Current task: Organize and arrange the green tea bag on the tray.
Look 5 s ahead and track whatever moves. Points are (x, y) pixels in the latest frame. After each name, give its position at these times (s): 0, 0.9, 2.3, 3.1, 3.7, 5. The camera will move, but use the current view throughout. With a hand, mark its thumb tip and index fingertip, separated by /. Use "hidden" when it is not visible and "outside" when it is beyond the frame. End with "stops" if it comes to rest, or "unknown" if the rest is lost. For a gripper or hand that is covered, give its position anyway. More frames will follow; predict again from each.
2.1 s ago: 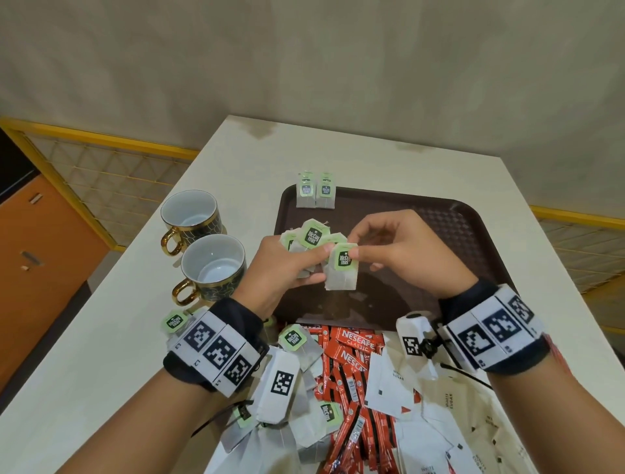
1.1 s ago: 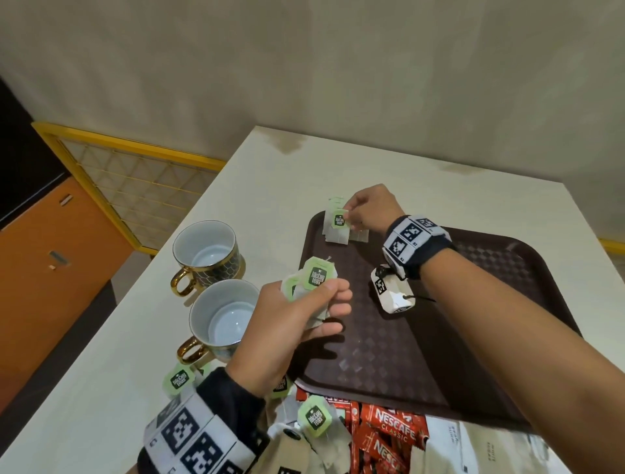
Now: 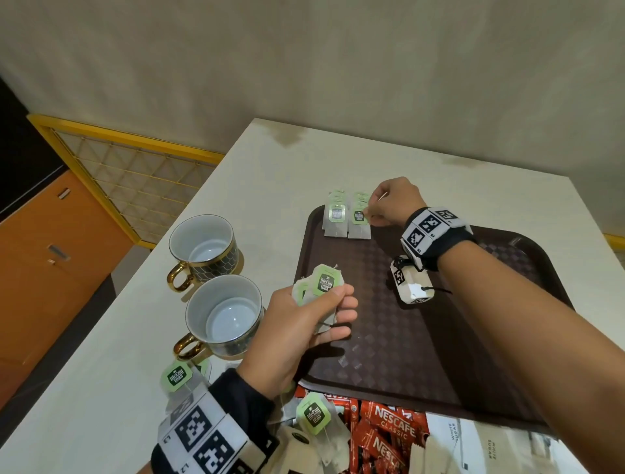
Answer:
small bunch of green-tagged tea bags: (319, 291) (337, 294) (320, 302) (330, 313) hidden hidden
green-tagged tea bag: hidden (366, 285) (338, 228) (335, 227) hidden hidden
green-tagged tea bag: hidden hidden hidden (358, 232) hidden (349, 266)
green-tagged tea bag: hidden hidden hidden hidden (348, 244) (323, 267)
left hand: (343, 285)/(354, 286) (364, 293)/(375, 284) (333, 291)/(336, 277) (330, 331)/(337, 291) (346, 289)/(321, 262) (254, 438)/(270, 422)
right hand: (366, 215)/(372, 208) (364, 282)/(360, 270) (343, 224)/(346, 217) (362, 229)/(365, 218) (352, 246)/(355, 244) outside/(307, 471)

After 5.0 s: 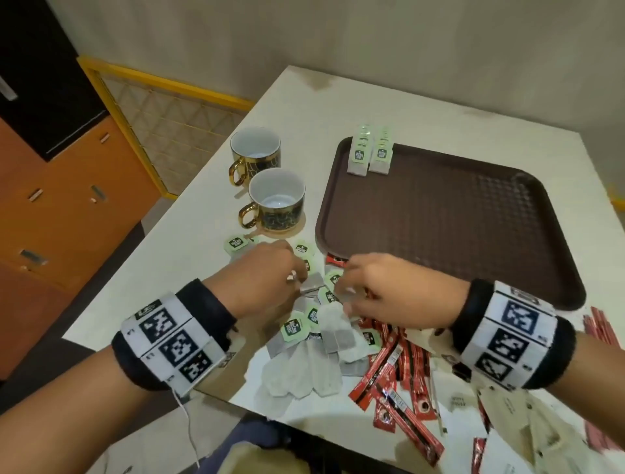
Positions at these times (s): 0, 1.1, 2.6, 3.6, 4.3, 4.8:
large bunch of green-tagged tea bags: hidden (307, 245) (291, 242) (304, 226) (228, 240) (208, 249)
green-tagged tea bag: hidden (350, 255) (367, 263) (359, 238) hidden hidden
green-tagged tea bag: (287, 333) (287, 333) (287, 333) (287, 333) (277, 334) (285, 284)
left hand: (297, 280)/(308, 277) (309, 245)/(294, 243) (309, 213)/(318, 228) (316, 222)/(333, 198) (233, 222)/(252, 200) (214, 230)/(233, 209)
right hand: (341, 302)/(337, 297) (356, 246)/(353, 237) (358, 246)/(346, 245) (356, 236)/(342, 213) (281, 341)/(276, 305) (289, 278)/(290, 275)

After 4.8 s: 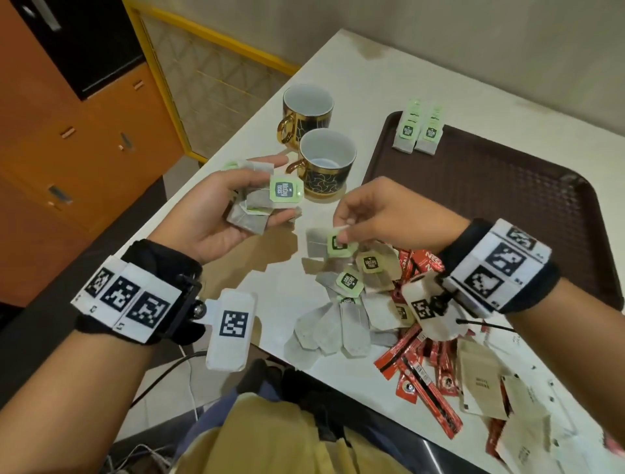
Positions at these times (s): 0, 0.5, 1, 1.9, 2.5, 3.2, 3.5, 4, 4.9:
large bunch of green-tagged tea bags: (261, 196) (284, 201) (283, 201) (367, 200) (418, 206) (416, 206) (412, 195) (397, 182) (394, 183)
green-tagged tea bag: (330, 243) (344, 240) (344, 240) hidden hidden hidden hidden hidden hidden
green-tagged tea bag: (340, 282) (339, 279) (358, 336) (403, 178) hidden hidden hidden hidden hidden
green-tagged tea bag: hidden hidden hidden hidden hidden (530, 162) (484, 185) (456, 137) (448, 132)
left hand: (270, 178)/(291, 160) (294, 185)/(313, 171) (292, 184)/(309, 172) (367, 156)/(392, 166) (437, 197)/(448, 177) (434, 208)/(439, 183) (444, 198)/(444, 177) (414, 178)/(419, 162) (408, 180)/(415, 163)
right hand: (335, 239)/(336, 236) (337, 289)/(337, 270) (358, 352)/(336, 342) (386, 181)/(402, 139) (464, 171)/(468, 161) (516, 167)/(515, 159) (461, 190)/(457, 179) (449, 145)/(457, 139) (443, 139)/(445, 133)

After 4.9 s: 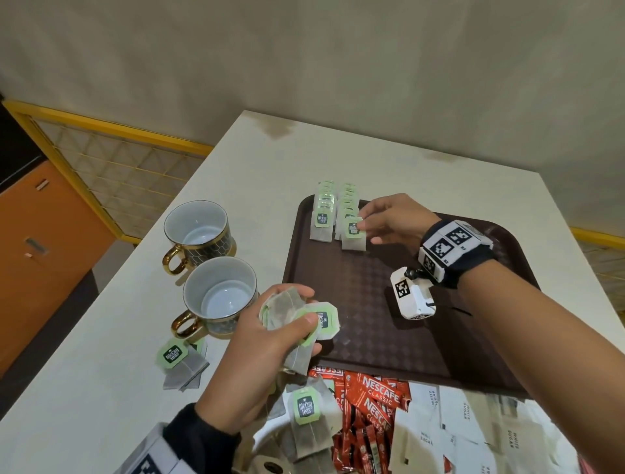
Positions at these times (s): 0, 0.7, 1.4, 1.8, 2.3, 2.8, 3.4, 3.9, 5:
large bunch of green-tagged tea bags: (298, 325) (294, 324) (291, 325) (301, 327) (309, 302) (302, 300) (292, 292) (289, 299) (281, 310)
green-tagged tea bag: (353, 234) (321, 228) (320, 227) (322, 228) (322, 228) (322, 228) (322, 228) (322, 228) hidden
green-tagged tea bag: hidden hidden hidden hidden (348, 291) (372, 320) (357, 247) (355, 225) (321, 238)
green-tagged tea bag: hidden hidden hidden hidden hidden hidden (341, 244) (342, 230) (348, 234)
left hand: (316, 315)/(317, 298) (313, 316)/(314, 297) (310, 316)/(311, 297) (316, 312)/(319, 293) (319, 284)/(334, 262) (317, 278)/(321, 258) (311, 276)/(312, 266) (305, 281)/(305, 268) (298, 290)/(298, 278)
right hand: (357, 227)/(357, 220) (328, 221)/(337, 214) (327, 232)/(333, 223) (351, 238)/(348, 236) (343, 288)/(344, 280) (376, 301)/(372, 298) (356, 240)/(357, 238) (351, 216)/(351, 212) (319, 232)/(323, 224)

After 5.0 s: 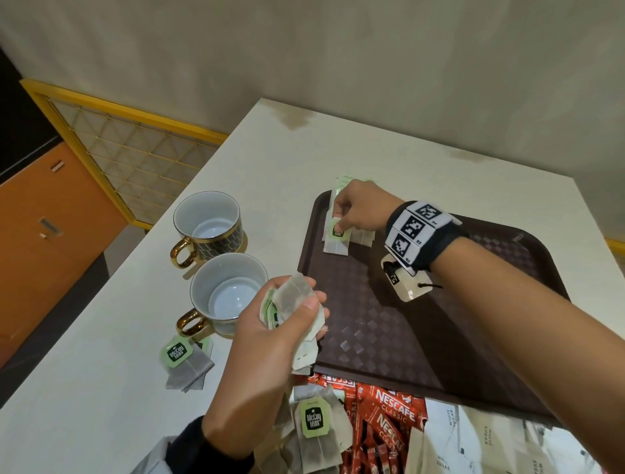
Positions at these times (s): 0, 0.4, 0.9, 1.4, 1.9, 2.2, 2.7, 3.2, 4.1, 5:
large bunch of green-tagged tea bags: (294, 316) (293, 321) (307, 332) (336, 331) (338, 337) (342, 343) (328, 338) (332, 325) (311, 335) (294, 335)
green-tagged tea bag: hidden hidden hidden hidden hidden hidden (384, 327) (424, 285) (384, 351) (403, 328)
green-tagged tea bag: hidden hidden hidden hidden hidden hidden hidden hidden (356, 334) (383, 299)
left hand: (313, 295)/(314, 281) (312, 299)/(309, 283) (321, 307)/(326, 289) (354, 311)/(365, 285) (335, 311)/(365, 290) (352, 333)/(361, 288) (355, 332)/(352, 294) (349, 324)/(343, 297) (343, 329)/(353, 337) (330, 322)/(334, 330)
right hand: (335, 230)/(339, 222) (334, 236)/(332, 227) (329, 230)/(329, 228) (344, 293)/(345, 284) (355, 339)/(356, 327) (359, 326)/(361, 328) (378, 318)/(376, 302) (438, 270)/(436, 265) (396, 320)/(377, 316) (406, 304)/(409, 302)

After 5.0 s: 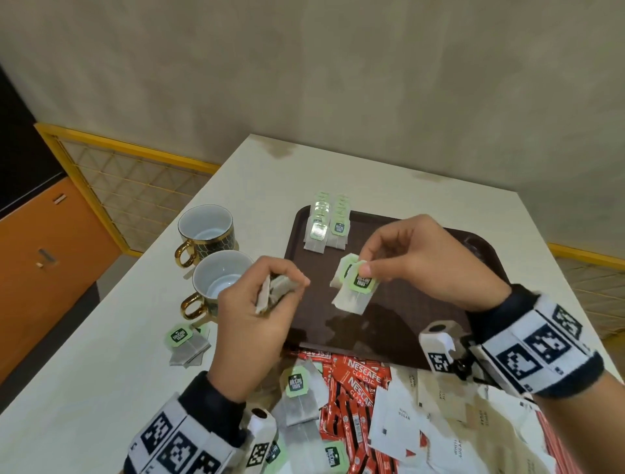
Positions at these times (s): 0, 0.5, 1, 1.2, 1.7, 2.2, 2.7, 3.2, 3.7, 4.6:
large bunch of green-tagged tea bags: (274, 292) (307, 272) (287, 263) (294, 266) (296, 278) (274, 275) (270, 279) (270, 282) (261, 288) (259, 289)
green-tagged tea bag: (356, 288) (344, 273) (356, 278) (339, 278) (336, 273) (354, 251) (346, 240) (326, 246) (310, 246) (311, 245)
green-tagged tea bag: (343, 271) (329, 265) (316, 259) (320, 250) (332, 247) (339, 246) (331, 239) stops
left hand: (302, 286)/(303, 283) (341, 269)/(342, 264) (314, 255)/(320, 256) (323, 252)/(326, 267) (337, 270)/(338, 269) (298, 285)/(305, 261) (297, 290)/(305, 266) (298, 291)/(304, 269) (289, 293)/(296, 269) (287, 293)/(294, 270)
right hand: (358, 270)/(360, 269) (340, 256)/(338, 249) (353, 259)/(345, 256) (343, 261)/(328, 253) (332, 250)/(325, 243) (353, 247)/(351, 239) (342, 236)/(338, 218) (329, 238)/(323, 229) (311, 239)/(320, 224) (305, 251)/(304, 230)

